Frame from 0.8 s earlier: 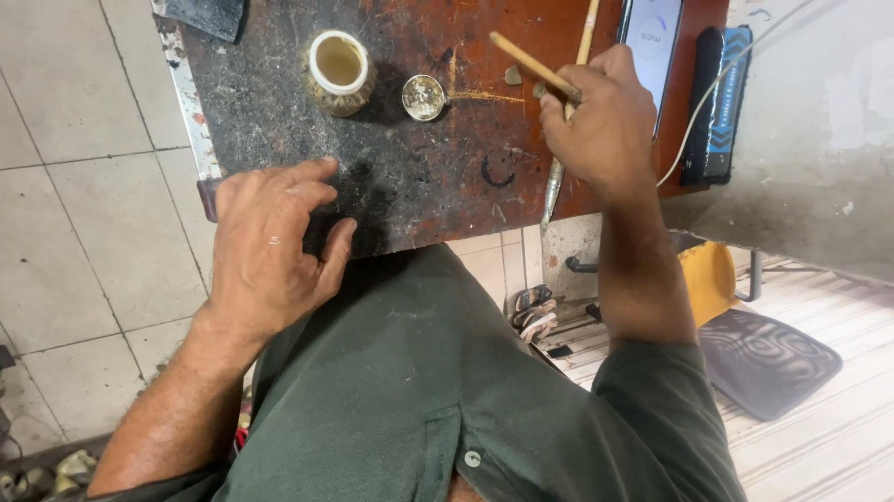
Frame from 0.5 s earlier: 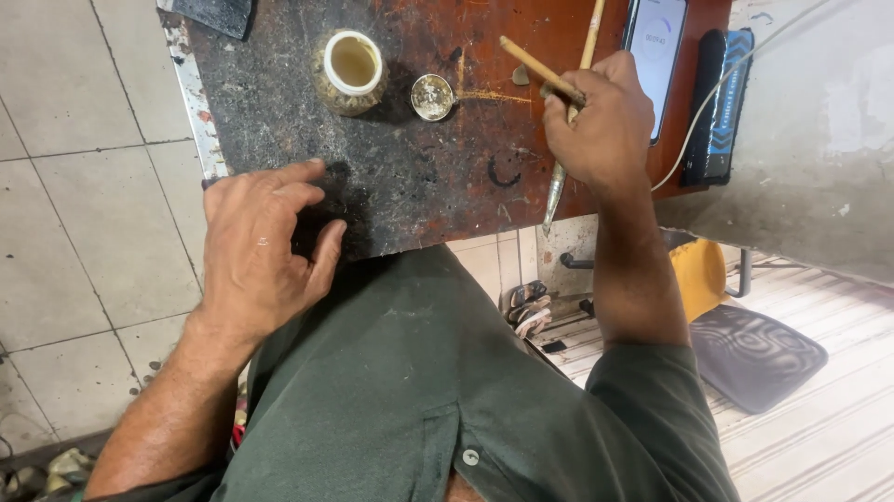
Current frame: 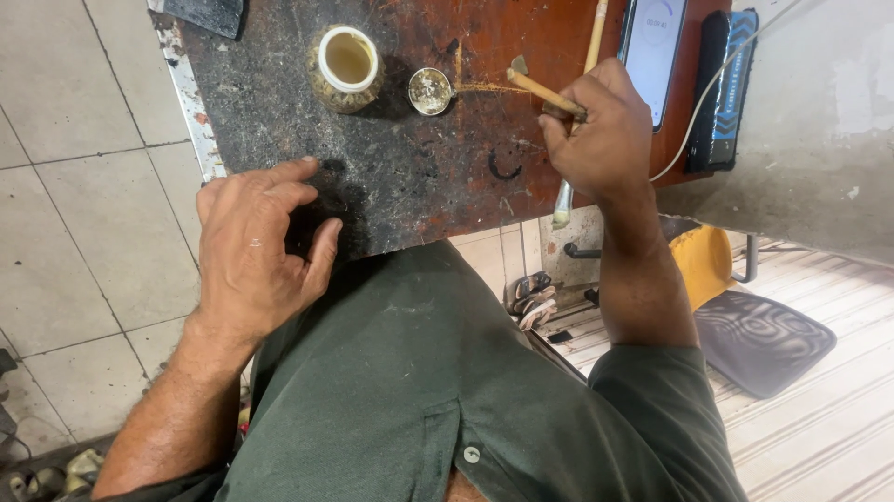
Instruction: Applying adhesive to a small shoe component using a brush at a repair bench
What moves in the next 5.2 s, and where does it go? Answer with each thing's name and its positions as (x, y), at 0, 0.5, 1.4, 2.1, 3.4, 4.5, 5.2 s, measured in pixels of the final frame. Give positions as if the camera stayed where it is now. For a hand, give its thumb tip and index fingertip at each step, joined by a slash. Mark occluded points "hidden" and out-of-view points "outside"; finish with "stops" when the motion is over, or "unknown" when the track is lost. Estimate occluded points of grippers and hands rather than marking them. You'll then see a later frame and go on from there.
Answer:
thin wooden-handled glue brush: (570, 106) (569, 114) (758, 180) (669, 142) (702, 94) (636, 228) (669, 171)
small olive-brown heel tip piece: (549, 103) (549, 103) (549, 103) (549, 103) (549, 103) (545, 164) (542, 164)
left hand: (337, 218)/(307, 197) (341, 225)/(312, 205) (490, 221)/(496, 210) (493, 231)/(491, 224) (515, 214)/(514, 214) (514, 193)/(535, 179) (522, 177)/(528, 177)
right hand: (542, 118)/(558, 117) (541, 131)/(554, 132) (687, 151)/(666, 161) (588, 126)/(595, 131) (605, 99)/(623, 105) (574, 197)/(584, 205) (597, 210)/(607, 207)

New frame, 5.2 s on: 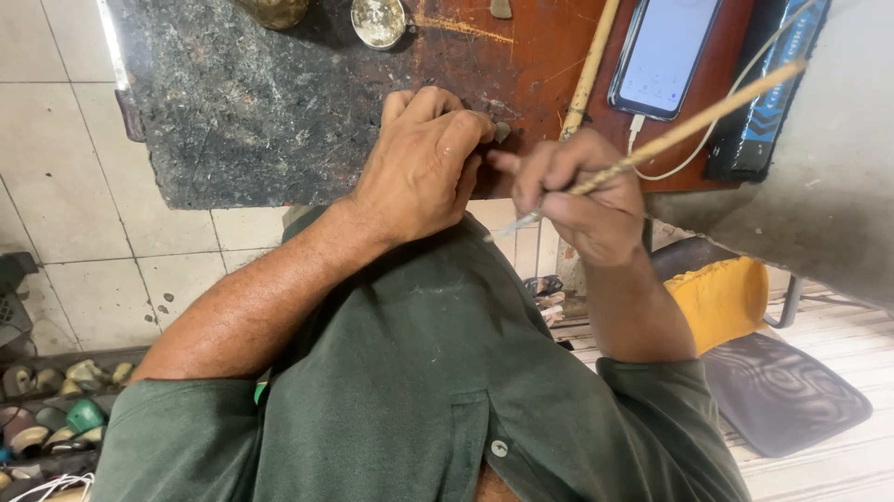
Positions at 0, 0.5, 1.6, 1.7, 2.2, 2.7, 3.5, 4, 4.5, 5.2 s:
thin wooden-handled glue brush: (640, 156) (632, 143) (581, 174) (593, 178) (708, 236) (766, 228) (751, 231) (457, 292) outside outside
small olive-brown heel tip piece: (501, 131) outside stops
left hand: (474, 143)/(478, 143) (436, 165)/(440, 142) (442, 179)/(452, 135) (446, 157)/(457, 109) outside outside (499, 198)/(533, 169) (178, 306)/(142, 305) outside outside
right hand: (547, 194)/(557, 191) (543, 174)/(556, 161) (471, 228)/(481, 209) (484, 223)/(492, 214) (593, 254)/(598, 250) (653, 251)/(665, 246) (694, 241)/(705, 215) (398, 286)/(390, 253) outside outside

